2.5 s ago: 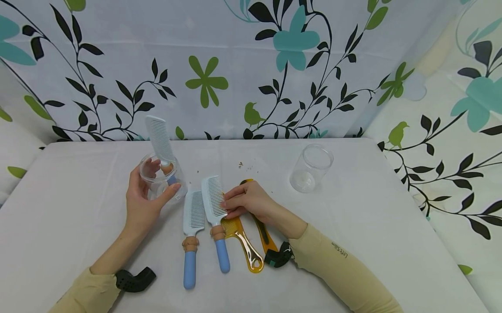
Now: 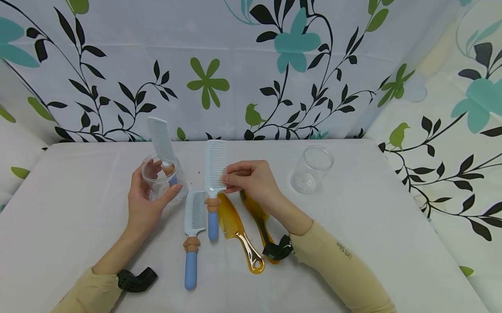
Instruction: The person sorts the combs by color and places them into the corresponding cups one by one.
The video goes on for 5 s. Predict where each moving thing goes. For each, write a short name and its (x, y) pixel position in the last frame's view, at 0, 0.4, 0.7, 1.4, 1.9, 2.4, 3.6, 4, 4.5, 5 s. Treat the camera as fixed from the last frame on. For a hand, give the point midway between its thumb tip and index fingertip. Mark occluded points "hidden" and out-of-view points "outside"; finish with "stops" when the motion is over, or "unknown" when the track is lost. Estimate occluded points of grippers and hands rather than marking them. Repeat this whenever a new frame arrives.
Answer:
light blue comb with bear handle: (213, 190) (212, 187) (214, 181) (205, 166) (199, 157) (189, 152) (177, 141) (180, 135) stops
right hand: (220, 176) (220, 173) (222, 169) (215, 156) (210, 150) (200, 146) (190, 138) (193, 136) stops

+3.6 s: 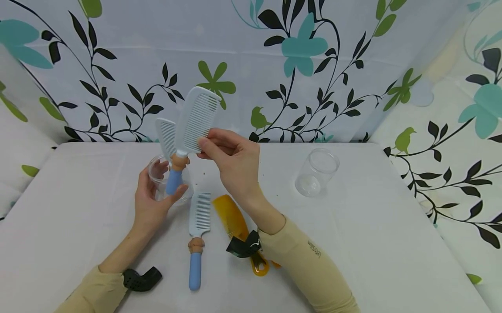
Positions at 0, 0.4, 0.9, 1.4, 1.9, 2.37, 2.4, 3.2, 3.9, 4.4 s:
light blue comb with bear handle: (186, 143) (189, 137) (191, 135) (192, 136) (180, 147) (177, 152) (178, 152) (170, 159) stops
right hand: (198, 139) (201, 137) (203, 137) (203, 139) (189, 148) (185, 152) (185, 152) (180, 157) stops

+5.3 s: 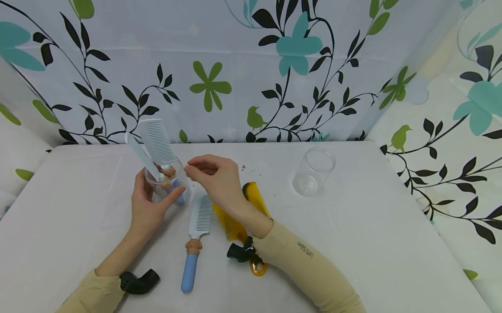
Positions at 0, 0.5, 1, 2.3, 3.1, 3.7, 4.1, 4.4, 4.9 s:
right hand: (184, 166) (188, 171) (192, 175) (199, 195) (199, 198) (205, 202) (201, 201) stops

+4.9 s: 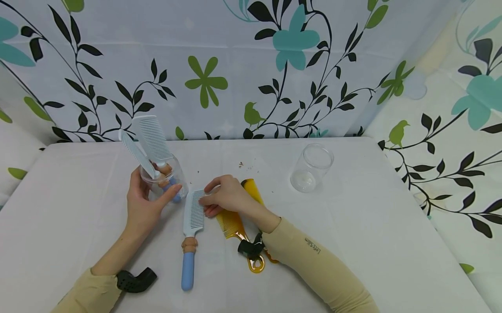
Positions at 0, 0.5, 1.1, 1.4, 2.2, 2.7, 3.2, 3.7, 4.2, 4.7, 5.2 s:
light blue comb with bear handle: (191, 237) (190, 237) (189, 237) (189, 236) (189, 236) (189, 228) (190, 219) (192, 214) (192, 208) (191, 202) (191, 194)
right hand: (198, 197) (197, 196) (195, 198) (193, 201) (190, 209) (194, 197) (195, 189) (196, 184) (198, 178) (200, 174) (202, 168)

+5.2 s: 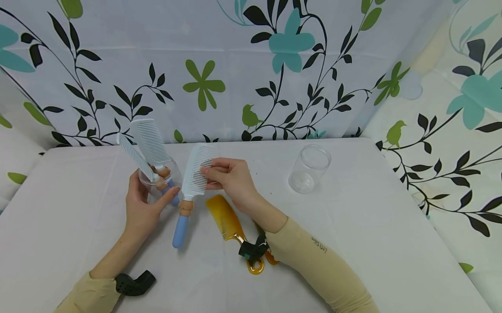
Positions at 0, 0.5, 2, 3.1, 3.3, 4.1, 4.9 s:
light blue comb with bear handle: (188, 196) (190, 186) (193, 164) (194, 145) (197, 140) (185, 144) (180, 146)
right hand: (200, 169) (202, 163) (203, 147) (210, 132) (213, 131) (197, 136) (188, 143)

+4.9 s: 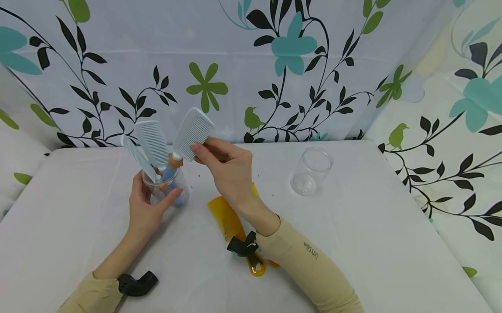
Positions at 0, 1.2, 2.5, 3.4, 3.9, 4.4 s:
light blue comb with bear handle: (183, 147) (160, 170) stops
right hand: (191, 144) (172, 155) (215, 167) (253, 181) (267, 178) (304, 165)

